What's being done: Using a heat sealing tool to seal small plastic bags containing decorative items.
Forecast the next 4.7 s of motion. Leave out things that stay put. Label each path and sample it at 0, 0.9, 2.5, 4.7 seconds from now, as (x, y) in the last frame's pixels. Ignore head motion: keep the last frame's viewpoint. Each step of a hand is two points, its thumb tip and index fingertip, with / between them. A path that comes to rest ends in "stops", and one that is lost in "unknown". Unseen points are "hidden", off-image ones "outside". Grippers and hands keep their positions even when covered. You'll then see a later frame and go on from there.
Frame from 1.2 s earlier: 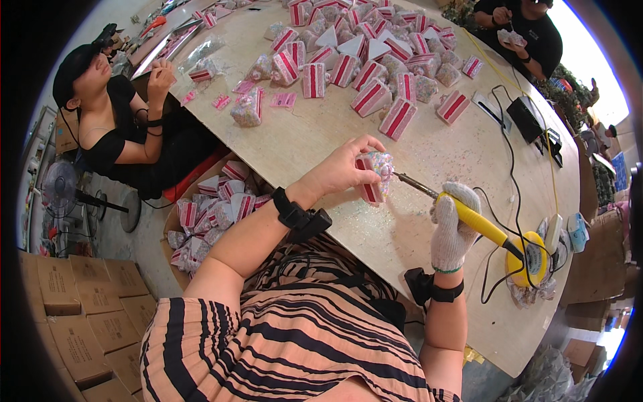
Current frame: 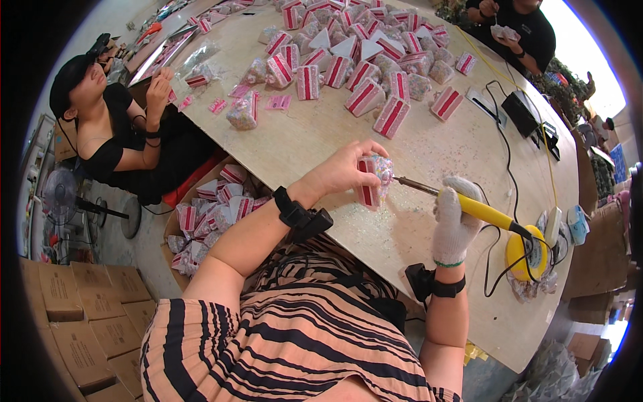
yellow soldering iron: (476, 209) (499, 214) (485, 215) (505, 215)
bagged pink cake slice ornament: (392, 117) (392, 117) (399, 150) hidden
bagged pink cake slice ornament: (365, 97) (365, 97) (365, 97) (364, 76)
left hand: (376, 181)/(383, 157) (313, 135)/(331, 114) (401, 155)/(402, 150) (377, 108)/(376, 83)
right hand: (440, 192)/(448, 183) (490, 192)/(490, 186) (461, 190)/(466, 184) (503, 196)/(496, 192)

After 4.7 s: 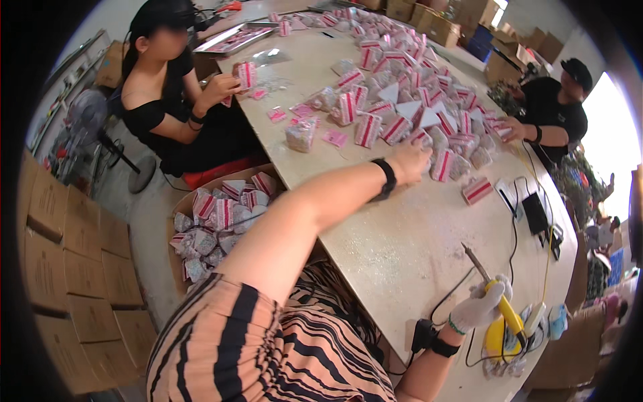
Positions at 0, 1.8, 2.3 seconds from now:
yellow soldering iron: (499, 299) hidden (482, 297)
bagged pink cake slice ornament: (419, 143) (425, 222) (425, 223)
left hand: (420, 176)/(427, 153) (436, 207)/(438, 215) (437, 209)/(439, 217)

